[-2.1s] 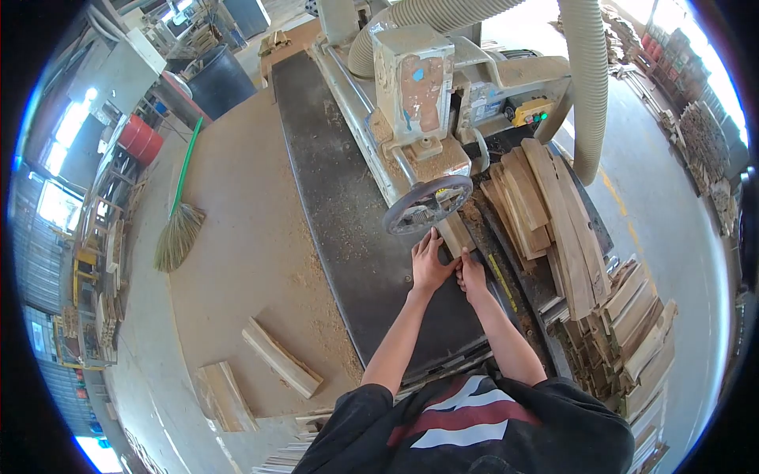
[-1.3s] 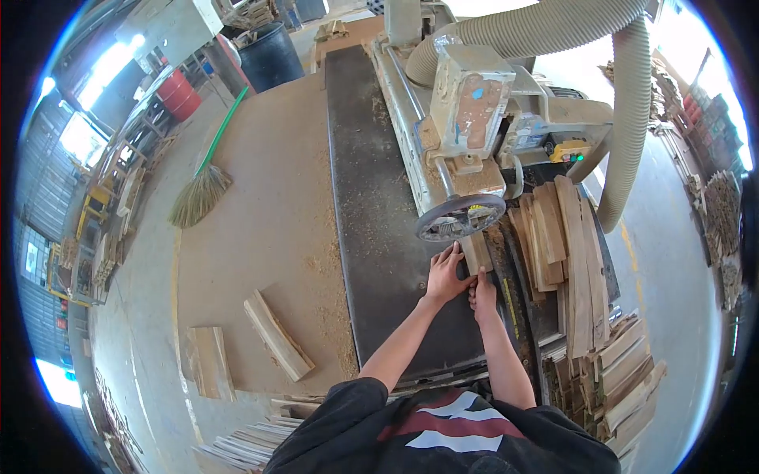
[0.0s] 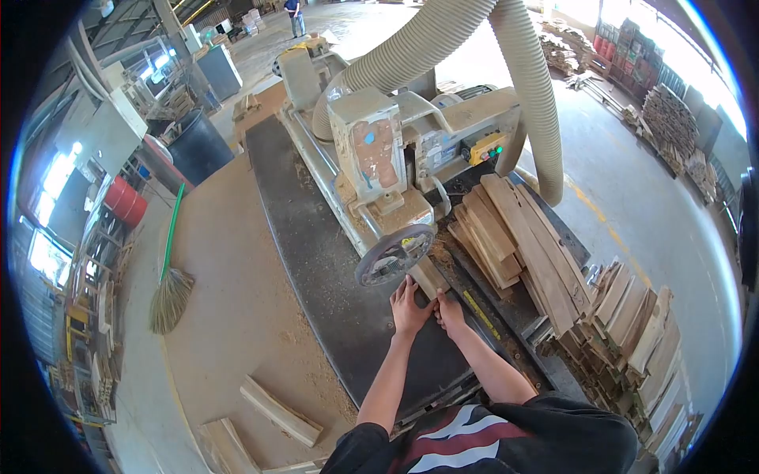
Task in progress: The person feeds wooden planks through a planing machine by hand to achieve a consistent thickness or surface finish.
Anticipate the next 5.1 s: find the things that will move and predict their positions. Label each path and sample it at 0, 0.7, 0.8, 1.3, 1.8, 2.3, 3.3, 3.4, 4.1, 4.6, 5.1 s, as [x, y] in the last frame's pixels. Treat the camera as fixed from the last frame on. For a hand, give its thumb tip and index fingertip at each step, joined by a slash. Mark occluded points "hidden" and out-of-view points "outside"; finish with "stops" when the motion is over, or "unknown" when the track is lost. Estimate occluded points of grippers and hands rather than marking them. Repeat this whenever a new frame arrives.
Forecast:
rough-edged narrow plank: [281, 411] [281, 411] [281, 411] [281, 411] [281, 411] [281, 411] [349, 361] [358, 355] [428, 305] [413, 286] hidden
left hand: [434, 299]/[416, 284] [434, 299]/[407, 275] [433, 300]/[407, 276] [434, 299]/[406, 274] [434, 299]/[408, 278] [417, 291]/[408, 289] [389, 386]/[365, 381] [400, 383]/[376, 377] [452, 347]/[445, 332] [423, 314]/[417, 299] [379, 323]/[369, 320]

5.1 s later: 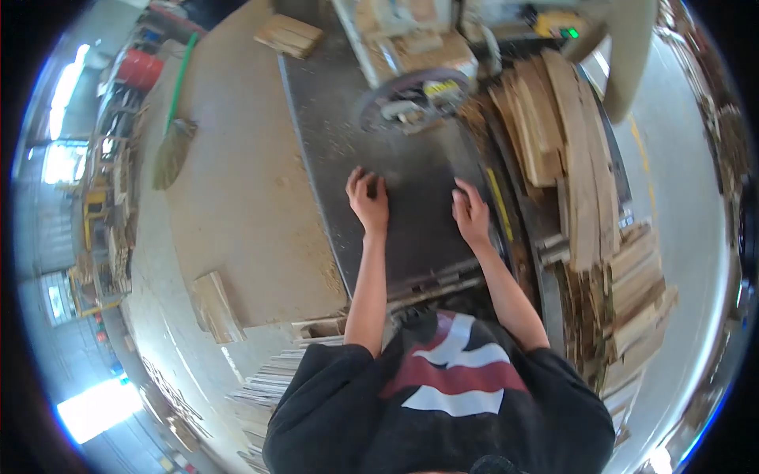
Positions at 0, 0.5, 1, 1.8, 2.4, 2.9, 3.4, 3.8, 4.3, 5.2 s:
wide bark-edged board: [216, 307] [216, 307] [216, 307] [216, 307] [216, 307] [216, 307] [216, 307] [216, 305] [268, 292] [369, 236]
medium-width brown board: [288, 36] [288, 36] [310, 77] [450, 205] [443, 156] [436, 133] hidden hidden hidden hidden
left hand: [382, 179]/[372, 174] [318, 68]/[301, 57] [332, 118]/[325, 104] [448, 273]/[435, 235] [447, 205]/[426, 167] [432, 156]/[414, 146] [320, 245]/[316, 235] [221, 308]/[214, 318] [302, 304]/[273, 312] [361, 293]/[336, 275]
right hand: [455, 193]/[456, 181] [441, 204]/[444, 193] [439, 199]/[445, 187] [479, 258]/[478, 279] [469, 187]/[462, 204] [454, 136]/[449, 151] [429, 156]/[435, 136] [423, 185]/[432, 164] [436, 176]/[440, 164] [435, 235]/[437, 241]

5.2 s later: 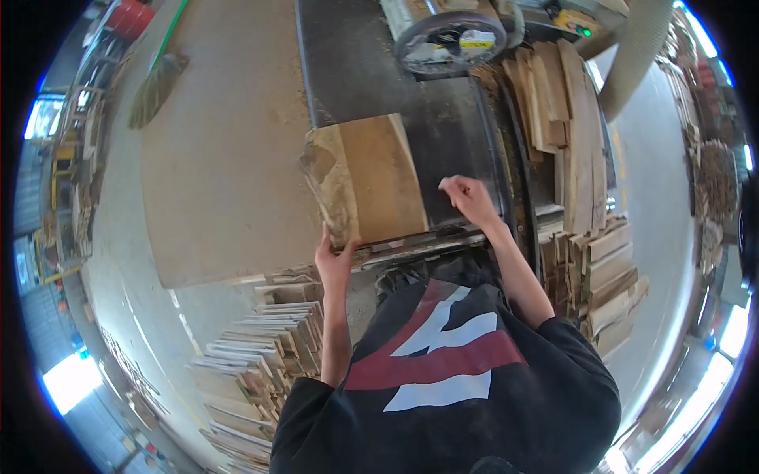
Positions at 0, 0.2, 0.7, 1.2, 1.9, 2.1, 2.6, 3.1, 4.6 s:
wide bark-edged board: [366, 181] [412, 170] [441, 149] [430, 117] [411, 66] [385, 40] [372, 4] stops
pale rough-edged wood strip: hidden hidden hidden hidden outside outside outside outside [501, 106]
left hand: [357, 238]/[329, 218] [393, 238]/[371, 211] [423, 214]/[411, 191] [415, 167]/[398, 143] [398, 97]/[376, 80] [402, 120]/[384, 101] [305, 75]/[283, 64] [270, 21]/[259, 19] [470, 158]/[468, 150]
right hand: [447, 178]/[445, 187] [452, 219]/[454, 237] [489, 197]/[479, 208] [481, 151]/[470, 161] [459, 78]/[451, 89] [443, 74]/[442, 76] [447, 135]/[454, 119] [448, 137]/[455, 129] [482, 158]/[473, 173]

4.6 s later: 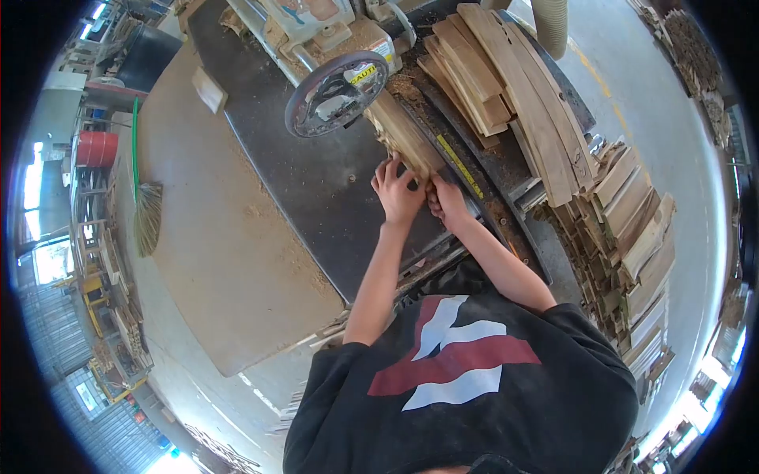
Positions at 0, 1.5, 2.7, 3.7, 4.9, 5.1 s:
wide bark-edged board: [234, 23] [234, 23] [234, 23] [234, 23] [303, 245] [351, 214]
smooth narrow wood strip: [210, 90] [259, 225] [401, 132] hidden hidden hidden
left hand: [421, 179]/[416, 173] [271, 252]/[293, 229] [424, 175]/[412, 152] [239, 153]/[226, 155] [376, 255]/[323, 254] [403, 251]/[373, 239]
right hand: [433, 173]/[431, 192] [409, 178]/[408, 192] [432, 167]/[431, 192] [390, 168]/[395, 172] [389, 174]/[392, 176] [403, 209]/[415, 217]

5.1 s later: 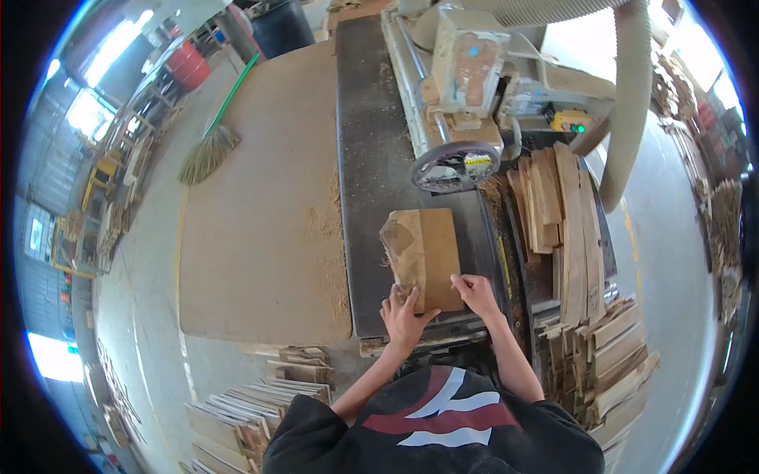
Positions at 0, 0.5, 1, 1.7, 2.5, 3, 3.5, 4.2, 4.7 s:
wide bark-edged board: [422, 258] [476, 234] [462, 202] [456, 202] [460, 190] [454, 188] [454, 188] hidden hidden
left hand: [434, 311]/[416, 290] [457, 287]/[451, 269] [448, 233]/[432, 222] [433, 227]/[424, 212] [430, 208]/[423, 214] [409, 351]/[401, 353] [413, 238]/[405, 231] [409, 196]/[407, 193] [352, 433]/[352, 433]
right hand: [453, 278]/[456, 289] [487, 275]/[476, 289] [475, 223]/[467, 237] [471, 212]/[460, 223] [464, 186]/[454, 197] [457, 255]/[459, 241] [454, 270]/[456, 262] [457, 261]/[461, 255] [459, 258]/[461, 250]

